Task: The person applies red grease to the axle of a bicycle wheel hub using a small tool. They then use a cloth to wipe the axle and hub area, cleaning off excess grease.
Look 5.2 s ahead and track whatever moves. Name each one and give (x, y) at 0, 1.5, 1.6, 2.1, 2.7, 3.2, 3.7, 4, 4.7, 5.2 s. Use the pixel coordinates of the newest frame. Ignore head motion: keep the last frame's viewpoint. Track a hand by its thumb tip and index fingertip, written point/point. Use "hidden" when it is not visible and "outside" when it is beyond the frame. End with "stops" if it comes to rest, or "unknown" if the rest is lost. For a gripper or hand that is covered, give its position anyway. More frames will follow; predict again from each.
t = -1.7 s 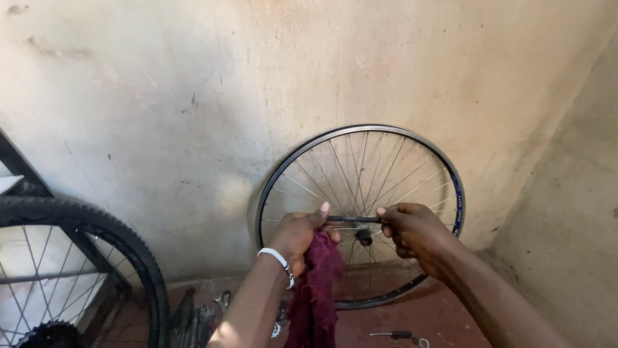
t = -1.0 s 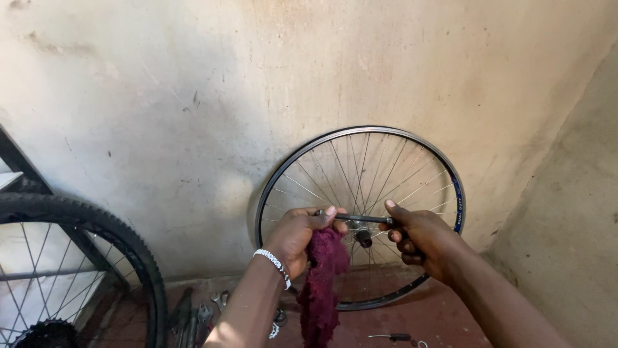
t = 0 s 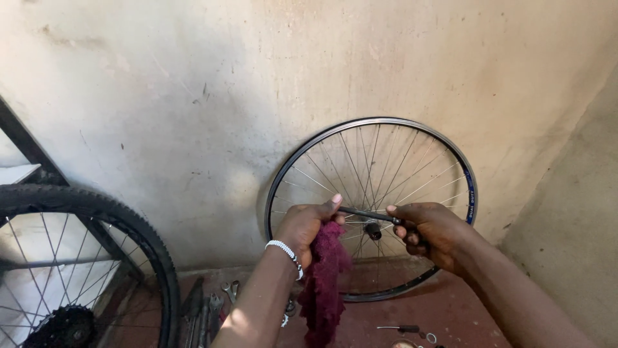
black metal axle: (368, 215) (363, 208) (365, 210) (366, 214) (368, 212) (365, 212) (364, 212) (371, 215) (376, 213) (385, 219)
maroon cloth: (324, 280) (323, 277) (324, 277) (322, 281) (327, 279) (326, 281) (326, 279) (328, 278) (324, 280) (338, 290)
left hand: (337, 201)/(337, 212) (337, 200)/(336, 211) (338, 200)/(336, 211) (338, 201)/(338, 213) (338, 202)/(338, 214) (336, 202)/(336, 213) (337, 201)/(337, 214) (339, 204)/(340, 215) (355, 211)/(352, 210) (351, 212)/(356, 231)
right hand: (394, 210)/(396, 218) (389, 211)/(394, 209) (394, 194)/(393, 220) (391, 200)/(396, 216) (395, 205)/(398, 215) (390, 221)/(394, 209) (391, 215)/(396, 207) (402, 195)/(396, 227) (408, 205)/(408, 214) (414, 201)/(416, 210)

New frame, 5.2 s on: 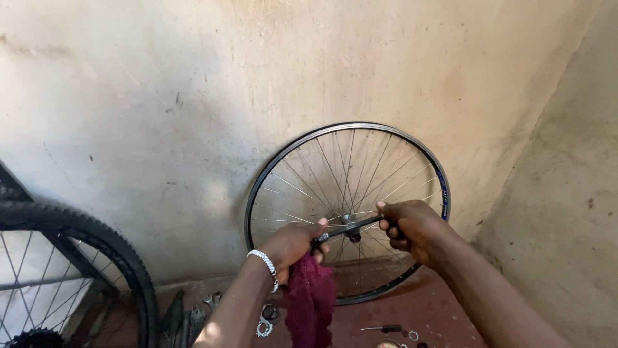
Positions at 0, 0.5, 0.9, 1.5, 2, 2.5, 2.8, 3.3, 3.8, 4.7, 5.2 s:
black metal axle: (354, 226) (383, 246) (368, 238) (338, 210) (336, 209) (334, 211) (336, 208) (344, 208) (344, 210) (342, 214) (348, 215)
maroon cloth: (310, 300) (354, 339) hidden hidden hidden hidden hidden hidden hidden hidden hidden
left hand: (321, 221)/(326, 239) (384, 267)/(390, 304) (349, 262)/(359, 263) (311, 195)/(316, 205) (309, 200)/(313, 203) (314, 208)/(309, 205) (307, 205)/(312, 208) (321, 209)/(320, 205) (324, 212)/(323, 205) (318, 196)/(323, 229) (326, 208)/(327, 215)
right hand: (381, 207)/(382, 216) (378, 206)/(375, 223) (390, 206)/(381, 222) (365, 209)/(364, 204) (358, 199)/(360, 213) (358, 208)/(358, 206) (364, 197)/(367, 207) (368, 199)/(371, 209) (367, 197)/(372, 208) (365, 208)/(369, 207) (366, 207)/(370, 210)

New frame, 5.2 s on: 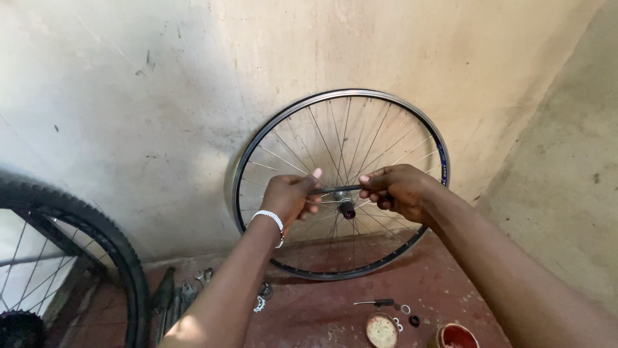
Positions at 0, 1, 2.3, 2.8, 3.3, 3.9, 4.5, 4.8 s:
left hand: (317, 181)/(318, 189) (319, 186)/(318, 189) (318, 178)/(313, 182) (315, 176)/(312, 186) (308, 177)/(307, 201) (311, 186)/(310, 185) (326, 193)/(318, 191) (314, 184)/(312, 185)

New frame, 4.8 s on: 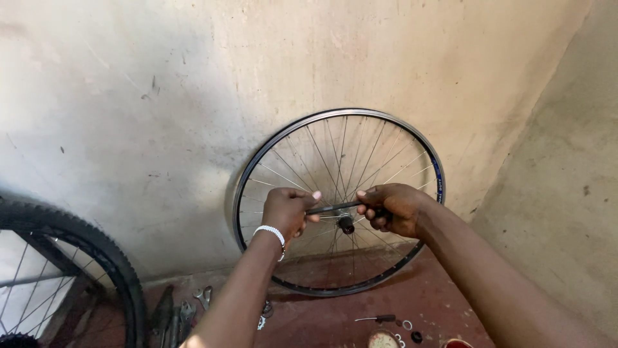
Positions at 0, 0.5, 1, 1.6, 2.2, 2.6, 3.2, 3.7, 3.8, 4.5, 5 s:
black metal axle: (337, 207) (337, 202) (331, 195) (331, 194) (347, 227) (349, 232) (330, 241) (332, 241) (332, 242) (338, 239) (340, 240)
small black-handled screwdriver: (378, 318) (378, 318) (378, 318) (378, 318) (378, 318) (378, 318) (378, 318) (374, 289) (380, 281) (374, 235) (370, 229)
left hand: (314, 201)/(312, 201) (312, 195)/(312, 203) (303, 183)/(299, 196) (307, 185)/(302, 181) (337, 196)/(345, 194) (332, 205)/(347, 200) (330, 212)/(342, 229) (339, 211)/(345, 226) (339, 213)/(341, 229) (340, 210)/(354, 230) (342, 210)/(357, 229)
right hand: (360, 195)/(364, 197) (359, 197)/(361, 199) (353, 196)/(357, 196) (353, 193)/(356, 198) (339, 183)/(339, 198) (353, 176)/(344, 190) (381, 305)/(378, 315) (385, 289)/(375, 293) (395, 282)/(384, 293) (373, 236)/(374, 235) (368, 228)/(371, 228)

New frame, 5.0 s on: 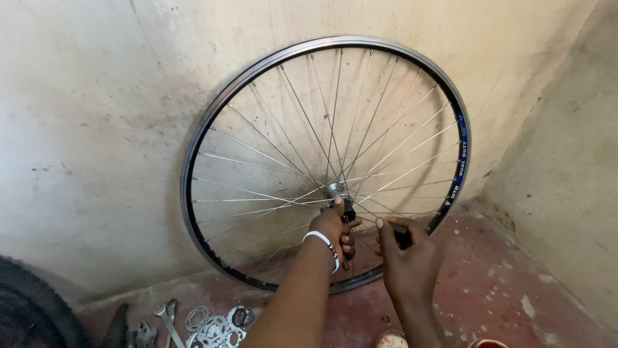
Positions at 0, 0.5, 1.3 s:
small black-handled screwdriver: (384, 225) (390, 232) (395, 235)
right hand: (381, 225)/(385, 224) (389, 235)/(391, 233) (401, 241)/(398, 237)

